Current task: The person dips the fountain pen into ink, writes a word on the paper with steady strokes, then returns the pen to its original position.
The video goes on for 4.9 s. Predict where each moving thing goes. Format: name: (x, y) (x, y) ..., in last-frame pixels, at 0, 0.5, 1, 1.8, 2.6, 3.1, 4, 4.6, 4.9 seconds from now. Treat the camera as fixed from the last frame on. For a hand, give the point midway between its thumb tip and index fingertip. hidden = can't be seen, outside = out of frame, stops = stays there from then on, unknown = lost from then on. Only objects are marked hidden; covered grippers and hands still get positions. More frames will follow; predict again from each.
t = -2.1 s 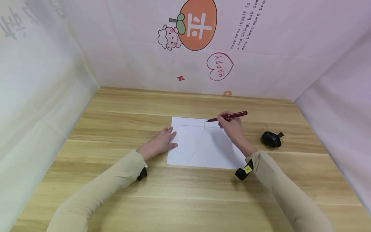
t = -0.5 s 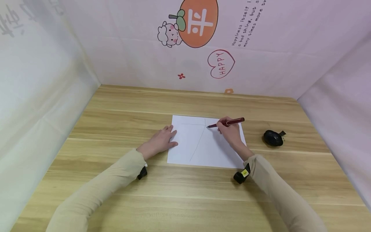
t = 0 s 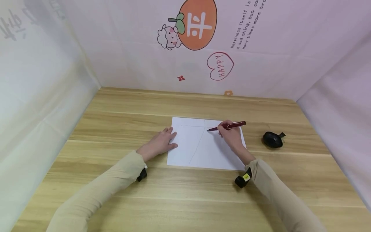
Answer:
dark red fountain pen: (227, 126) (228, 128) (229, 129) (232, 132) (234, 133) (236, 133) (238, 135) stops
right hand: (222, 127) (223, 128) (224, 129) (227, 132) (229, 134) (230, 135) (233, 136) stops

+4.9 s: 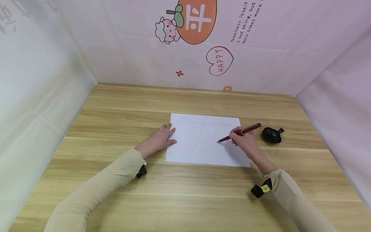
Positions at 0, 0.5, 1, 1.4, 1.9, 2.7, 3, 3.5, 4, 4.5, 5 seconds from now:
dark red fountain pen: (239, 133) (241, 134) (242, 135) (243, 136) (245, 137) (247, 139) (248, 139) (250, 140) (251, 141) (254, 141) (256, 143)
right hand: (234, 134) (235, 135) (237, 136) (237, 137) (238, 138) (242, 141) (242, 142) (245, 143) (246, 144) (248, 145) (251, 146)

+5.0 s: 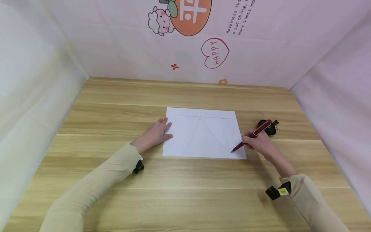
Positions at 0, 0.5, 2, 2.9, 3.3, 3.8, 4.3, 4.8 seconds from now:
dark red fountain pen: (252, 137) (254, 138) (270, 132) (262, 133) (257, 133) (257, 130) (271, 132) (290, 134)
right hand: (247, 140) (249, 141) (259, 130) (257, 129) (260, 125) (261, 126) (274, 127) (290, 128)

